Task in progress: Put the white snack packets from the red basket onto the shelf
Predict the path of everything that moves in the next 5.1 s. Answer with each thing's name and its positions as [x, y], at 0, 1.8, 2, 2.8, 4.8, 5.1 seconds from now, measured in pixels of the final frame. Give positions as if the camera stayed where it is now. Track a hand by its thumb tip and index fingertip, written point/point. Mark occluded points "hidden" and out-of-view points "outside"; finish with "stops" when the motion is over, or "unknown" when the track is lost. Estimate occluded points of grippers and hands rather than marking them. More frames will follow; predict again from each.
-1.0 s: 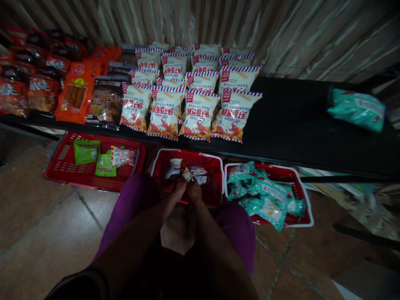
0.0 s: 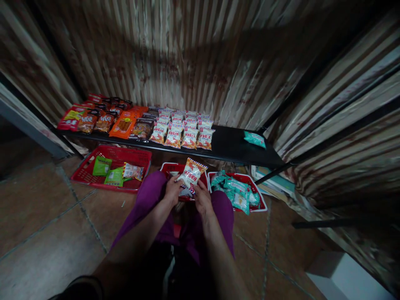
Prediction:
white snack packet with striped edges: [191, 174] [195, 184] [190, 186] [200, 165] [195, 183] [199, 183]
left hand: [203, 182]/[202, 178] [209, 175]/[209, 174] [211, 171]/[210, 174] [193, 176]/[193, 175] [214, 166]/[212, 167] [217, 177]/[215, 176]

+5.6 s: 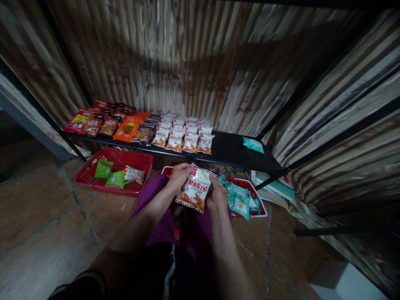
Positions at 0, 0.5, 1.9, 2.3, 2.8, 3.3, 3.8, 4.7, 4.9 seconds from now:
white snack packet with striped edges: [196, 188] [197, 187] [194, 169] [196, 167] [190, 172] [188, 175] [189, 174] [189, 170] [192, 172]
left hand: [213, 171]/[213, 173] [214, 174]/[214, 175] [210, 168]/[209, 171] [212, 168]/[210, 170] [205, 158]/[204, 150] [206, 155]/[208, 157] [205, 156]/[206, 155] [198, 159]/[198, 160] [200, 162]/[200, 162]
right hand: [229, 177]/[229, 179] [230, 177]/[232, 179] [219, 184]/[221, 179] [216, 185]/[220, 179] [213, 190]/[217, 180] [212, 191]/[214, 182] [218, 187]/[217, 182] [221, 190]/[227, 177] [228, 184]/[226, 181]

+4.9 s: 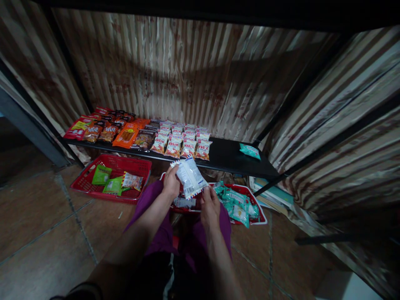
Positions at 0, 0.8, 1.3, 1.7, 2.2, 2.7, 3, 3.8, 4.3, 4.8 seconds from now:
white snack packet with striped edges: [190, 178] [192, 185] [193, 185] [194, 183] [195, 184] [193, 183] [192, 181] [201, 184] [198, 184] [195, 184]
left hand: [199, 168]/[198, 168] [206, 173]/[203, 174] [205, 172]/[203, 173] [206, 173]/[206, 175] [206, 174]/[205, 177] [207, 174]/[206, 178] [209, 176]/[209, 178] [208, 182]/[208, 180] [214, 186]/[213, 190] [212, 188]/[212, 189]
right hand: [226, 190]/[224, 186] [226, 193]/[227, 192] [227, 193]/[227, 191] [228, 193]/[228, 192] [228, 193]/[229, 192] [224, 194]/[227, 185] [214, 194]/[217, 183] [221, 193]/[223, 186] [220, 192]/[221, 186] [219, 194]/[219, 187]

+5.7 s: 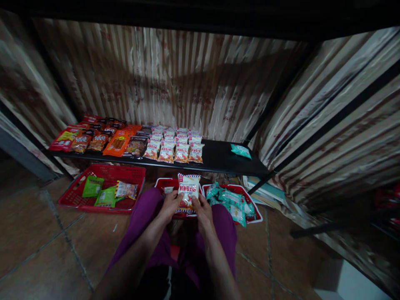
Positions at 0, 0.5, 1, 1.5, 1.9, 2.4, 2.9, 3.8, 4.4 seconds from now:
white snack packet with striped edges: [188, 192] [196, 195] [204, 177] [200, 174] [189, 193] [176, 202] [181, 195] [190, 185] [190, 189]
left hand: [205, 196]/[205, 198] [211, 197]/[210, 200] [216, 180]/[216, 180] [211, 182]/[209, 182] [200, 200]/[199, 200] [192, 210]/[190, 208] [195, 197]/[194, 197] [200, 194]/[197, 196] [199, 201]/[198, 205]
right hand: [212, 200]/[212, 194] [219, 202]/[218, 197] [223, 180]/[223, 176] [217, 181]/[216, 177] [206, 199]/[204, 196] [199, 211]/[196, 202] [201, 200]/[199, 193] [206, 193]/[205, 189] [209, 197]/[207, 192]

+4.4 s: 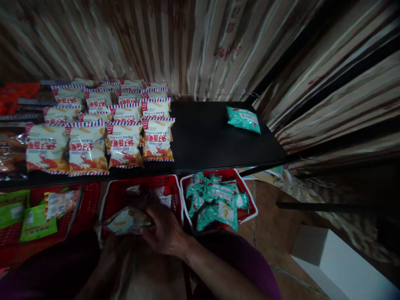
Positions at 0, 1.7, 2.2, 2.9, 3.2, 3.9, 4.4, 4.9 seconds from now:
white snack packet with striped edges: [127, 222] [176, 233] [200, 195] [201, 181] [203, 174] [200, 175] [211, 154] [201, 124]
left hand: [151, 237]/[153, 237] [198, 226]/[196, 212] [214, 197]/[214, 185] [207, 174]/[206, 171] [206, 165]/[207, 163] [204, 169]/[201, 150] [223, 164]/[217, 141] [219, 141]/[217, 121]
right hand: [164, 234]/[162, 222] [207, 218]/[202, 200] [225, 190]/[220, 178] [224, 179]/[221, 171] [225, 170]/[224, 162] [219, 169]/[219, 161] [231, 153]/[234, 145] [226, 123]/[227, 119]

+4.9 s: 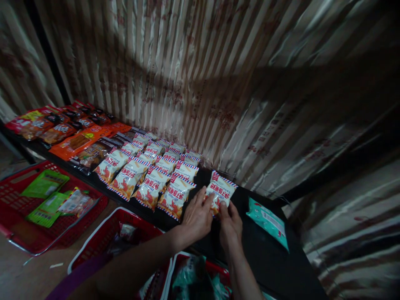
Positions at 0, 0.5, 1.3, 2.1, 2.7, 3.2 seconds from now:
white snack packet with striped edges: [219, 193] [214, 173] [210, 170] [209, 169] [208, 168] [206, 167]
left hand: [229, 215]/[233, 197] [232, 188]/[230, 178] [224, 191]/[224, 181] [221, 190]/[223, 179] [222, 190]/[224, 178] [225, 201]/[231, 185]
right hand: [241, 203]/[244, 199] [234, 182]/[240, 180] [231, 178]/[235, 173] [226, 178]/[229, 171] [229, 179]/[233, 173] [229, 183]/[227, 179]

